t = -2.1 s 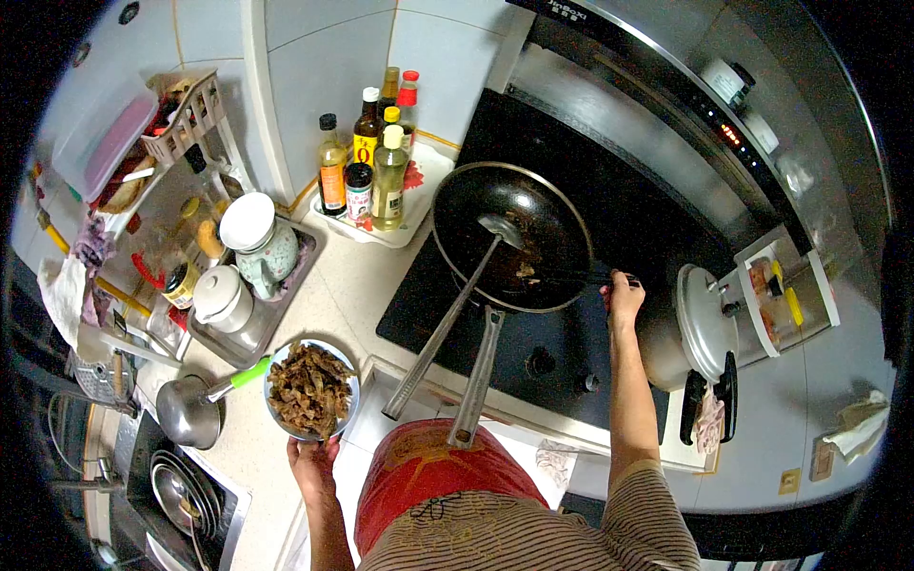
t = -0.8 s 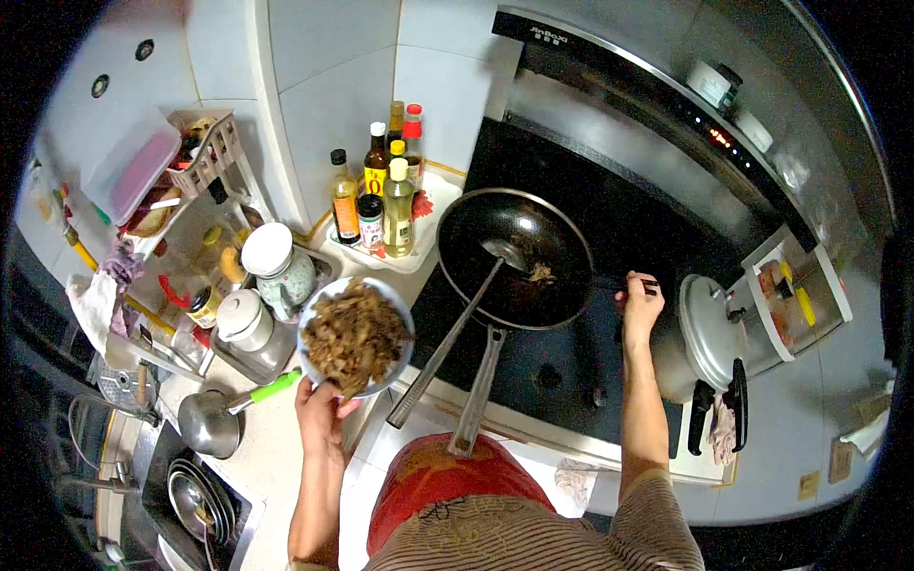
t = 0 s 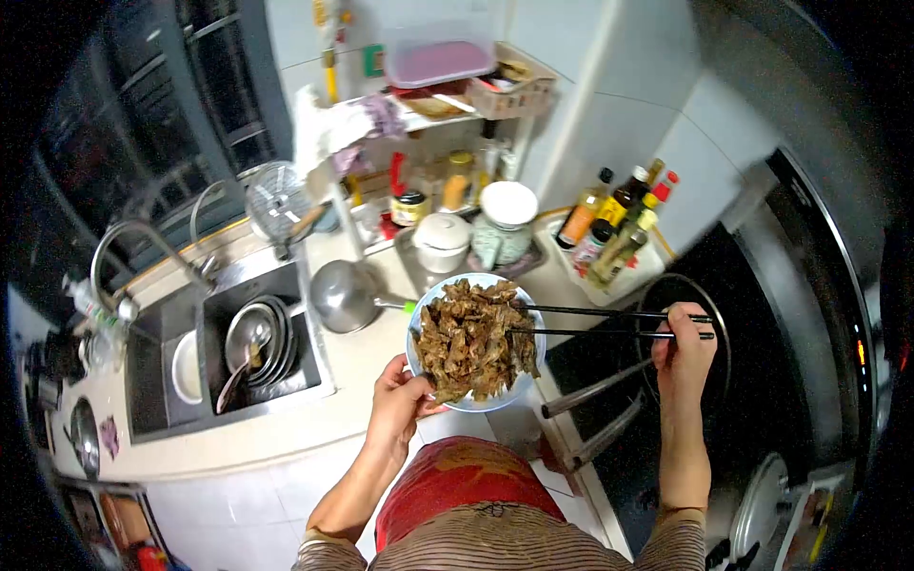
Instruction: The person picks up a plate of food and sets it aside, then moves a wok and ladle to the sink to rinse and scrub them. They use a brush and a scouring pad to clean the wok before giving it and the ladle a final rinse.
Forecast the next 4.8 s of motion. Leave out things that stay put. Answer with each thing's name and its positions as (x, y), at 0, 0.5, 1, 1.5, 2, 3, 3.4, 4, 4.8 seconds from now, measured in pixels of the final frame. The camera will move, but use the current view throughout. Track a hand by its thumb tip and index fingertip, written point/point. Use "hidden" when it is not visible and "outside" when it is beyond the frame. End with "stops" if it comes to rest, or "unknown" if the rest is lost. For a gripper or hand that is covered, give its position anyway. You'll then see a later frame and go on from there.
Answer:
light blue plate of cooked meat: (476, 343) (376, 384) (386, 389) (425, 372) (434, 363) stops
pair of black chopsticks: (611, 323) (481, 346) (498, 362) (644, 361) (726, 454) (695, 468) (705, 484) (716, 470) (338, 391)
long steel ladle: (617, 378) (617, 378) (617, 378) (617, 378) (617, 378) (617, 373) (658, 354) (654, 411) (638, 422)
left hand: (428, 384)/(429, 358) (348, 438)/(342, 411) (356, 439)/(349, 413) (397, 414)/(391, 394) (406, 401)/(403, 383) (549, 383)/(553, 381) (644, 386)/(650, 374) (616, 454)/(621, 439) (346, 393)/(362, 398)
right hand: (677, 307)/(670, 314) (538, 314)/(534, 318) (569, 335)/(564, 336) (714, 366)/(706, 365) (745, 445)/(740, 441) (694, 459)/(697, 457) (705, 476)/(710, 475) (712, 487)/(719, 484) (436, 469)/(432, 443)

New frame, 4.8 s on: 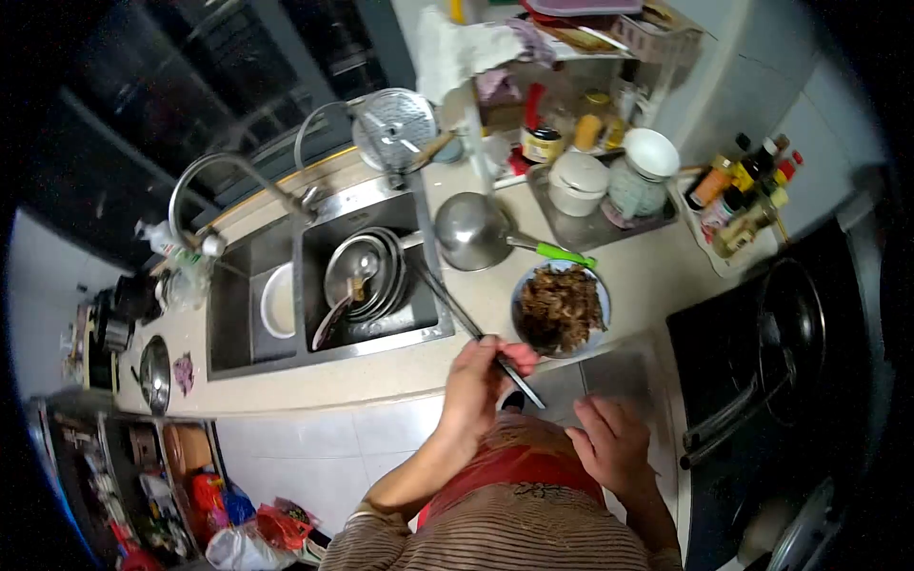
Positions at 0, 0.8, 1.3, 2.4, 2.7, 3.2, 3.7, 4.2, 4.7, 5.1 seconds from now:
pair of black chopsticks: (478, 335) (275, 338) (284, 306) hidden hidden hidden hidden (290, 309) stops
black wok with steel handle: (790, 340) (790, 340) (790, 340) (790, 340) (793, 345) (791, 344) (759, 345) (429, 376) (218, 413) (188, 392)
long steel ladle: (745, 411) (745, 411) (745, 411) (745, 411) (754, 402) (770, 433) (762, 445) (547, 470) (264, 450) (211, 429)
left hand: (488, 338)/(506, 345) (271, 344)/(272, 344) (270, 319)/(273, 313) (726, 413)/(721, 431) (744, 419)/(743, 425) (741, 441)/(745, 431) (663, 551)/(670, 528) outside (256, 560)/(255, 548) (218, 521)/(220, 508)
right hand: (576, 433)/(583, 403) (298, 388)/(298, 375) (283, 381)/(289, 367) (692, 490)/(715, 479) (737, 425)/(736, 418) (751, 483)/(755, 468) (740, 526)/(737, 504) outside/(537, 554) (291, 516)/(284, 502) (231, 420)/(237, 421)

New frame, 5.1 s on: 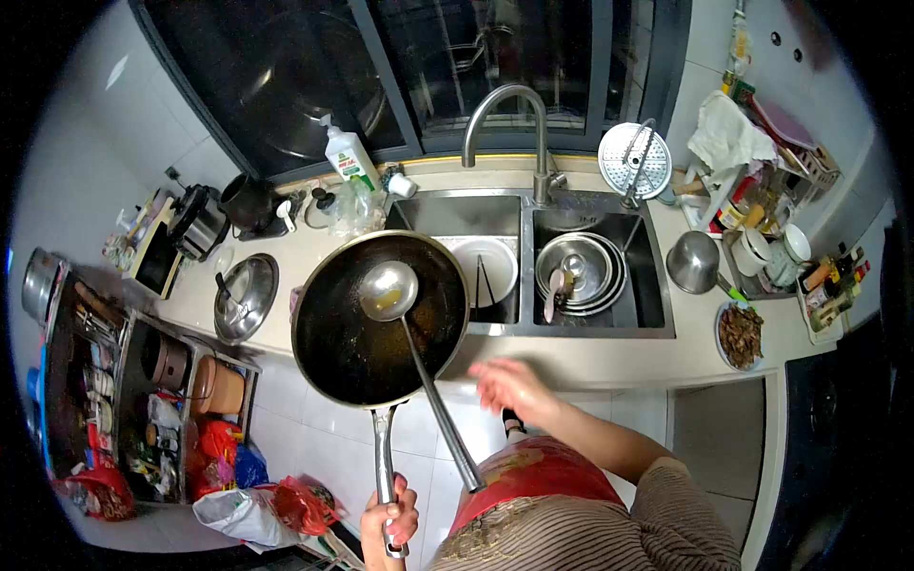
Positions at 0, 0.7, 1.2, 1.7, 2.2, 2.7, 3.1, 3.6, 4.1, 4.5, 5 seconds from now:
pair of black chopsticks: (483, 281) (483, 281) (484, 276) (411, 256) (344, 283) (342, 286) stops
black wok with steel handle: (380, 318) (363, 285) (311, 276) (243, 315) (236, 328) (304, 245) (391, 222) (421, 235) (429, 229) (408, 209) (409, 232)
long steel ladle: (424, 374) (391, 324) (336, 319) (275, 350) (269, 353) (329, 287) (475, 247) (492, 279) (495, 265) (459, 233) (478, 269)
large white bowl: (481, 273) (480, 278) (469, 268) (393, 249) (338, 269) stops
left hand: (394, 508)/(399, 488) (359, 440)/(364, 431) (301, 435)/(313, 413) (265, 461)/(271, 442) (262, 462)/(267, 448) (289, 414)/(300, 398) (346, 366)/(356, 353) (379, 334)/(384, 325) (372, 325)/(384, 316) (358, 330)/(372, 318) (376, 341)/(378, 332)
right hand: (483, 366)/(475, 371) (501, 295)/(516, 297) (493, 287)/(493, 283) (424, 259)/(425, 258) (356, 276)/(361, 285) (339, 341)/(337, 334) (497, 323)/(500, 288) (518, 334)/(520, 312) (515, 307)/(509, 294) (487, 270)/(480, 258) (512, 315)/(505, 288)

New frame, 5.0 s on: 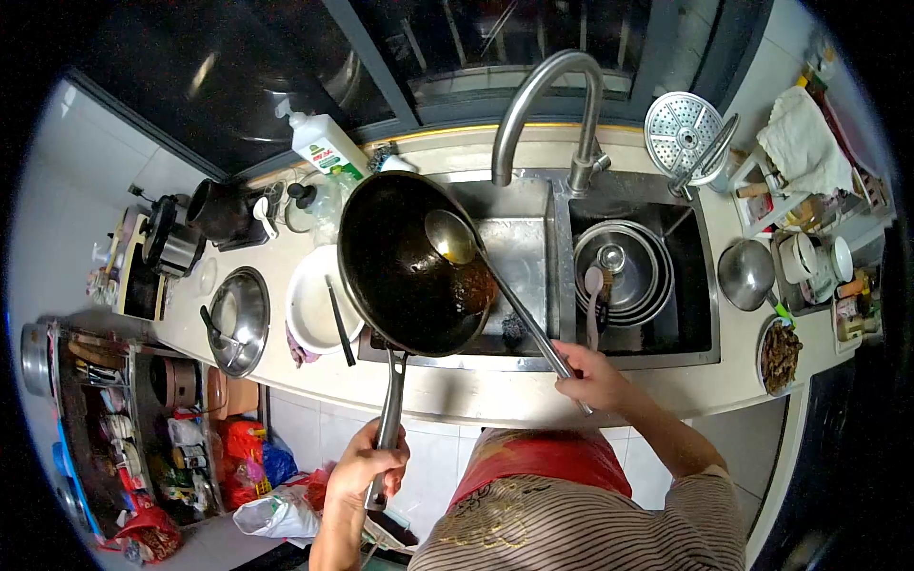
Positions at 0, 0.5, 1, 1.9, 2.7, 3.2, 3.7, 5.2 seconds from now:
black wok with steel handle: (417, 264) (447, 265) (471, 273) (471, 273) (460, 272) (460, 272) (460, 272) (470, 262)
long steel ladle: (511, 303) (528, 316) (531, 305) (525, 294) (530, 309) (484, 322) (492, 300) (569, 311)
left hand: (404, 459)/(403, 437) (430, 417)/(420, 404) (444, 408)/(449, 396) (417, 376)/(416, 378) (507, 235)/(511, 238) (417, 305)/(414, 303) (409, 332)/(402, 323) (431, 378)/(440, 365)
right hand: (561, 385)/(551, 343) (568, 395)/(568, 354) (558, 356)/(552, 339) (604, 152)/(605, 151) (544, 368)/(551, 337) (512, 378)/(512, 344) (505, 350)/(507, 323) (602, 395)/(598, 364)

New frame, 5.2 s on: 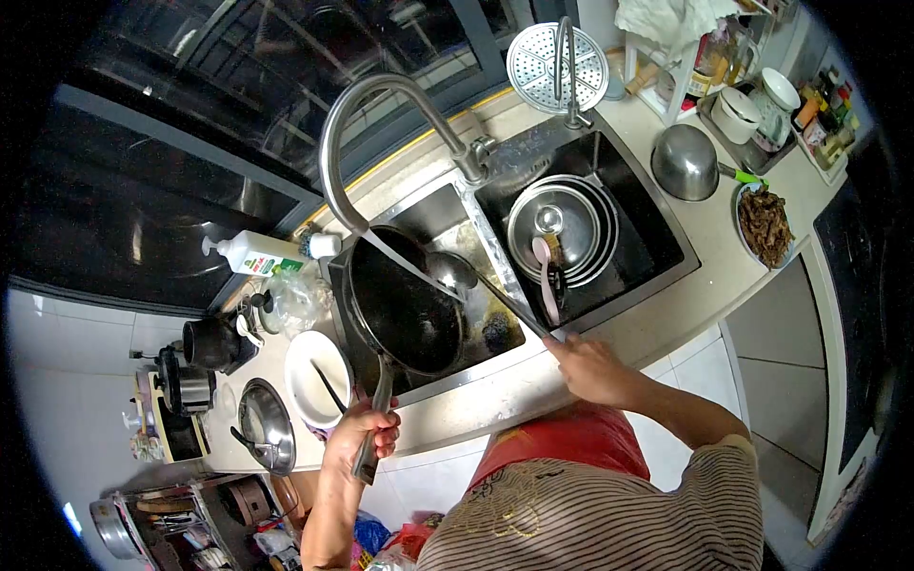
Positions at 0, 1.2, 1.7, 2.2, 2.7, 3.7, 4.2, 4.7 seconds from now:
pair of black chopsticks: (330, 388) (330, 388) (330, 388) (307, 379) (303, 372) stops
black wok with steel handle: (404, 300) (432, 296) (432, 296) (432, 296) (432, 296) (406, 300) (390, 308) (430, 306)
long steel ladle: (506, 301) (451, 306) (468, 311) (448, 355) (431, 338) (482, 317) (489, 298) (475, 322)
large white bowl: (318, 380) (318, 380) (317, 375) (295, 363) stops
left hand: (388, 420)/(395, 405) (356, 429)/(367, 423) (322, 407)/(330, 400) (295, 394)/(302, 390) (346, 427)/(358, 418) (364, 409)/(374, 399) (350, 439)/(365, 419) (374, 424)/(379, 409)
right hand: (568, 367)/(552, 338) (470, 365)/(463, 332) (489, 367)/(478, 334) (491, 415)/(470, 382) (451, 395)/(437, 377) (498, 367)/(493, 333) (530, 368)/(522, 330) (482, 372)/(486, 350)

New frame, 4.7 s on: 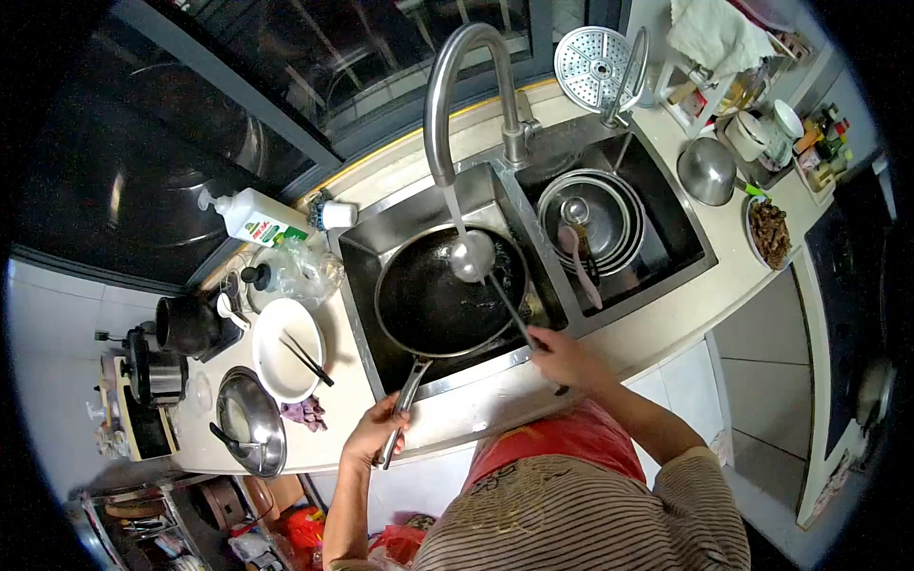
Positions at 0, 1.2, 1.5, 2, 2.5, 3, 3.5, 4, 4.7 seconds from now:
long steel ladle: (508, 305) (512, 298) (512, 298) (512, 298) (512, 298) (505, 294) (433, 335) (444, 329) (436, 312)
pink dish brush: (577, 263) (577, 263) (577, 263) (577, 263) (573, 252) (570, 246) (487, 274) (457, 292) (427, 330)
left hand: (407, 416)/(408, 400) (473, 234)/(477, 241) (471, 234)/(476, 243) (469, 225)/(469, 227) (461, 252)/(461, 254) (546, 307)/(532, 297) (430, 355)/(429, 343) (422, 356)/(429, 362) (412, 337)/(426, 345)
right hand: (534, 355)/(533, 333) (519, 108)/(514, 101) (529, 109)/(531, 105) (542, 128)/(542, 119) (588, 295)/(583, 272) (584, 274)/(578, 251) (516, 300)/(502, 277) (474, 306)/(473, 303) (462, 361)/(451, 331)

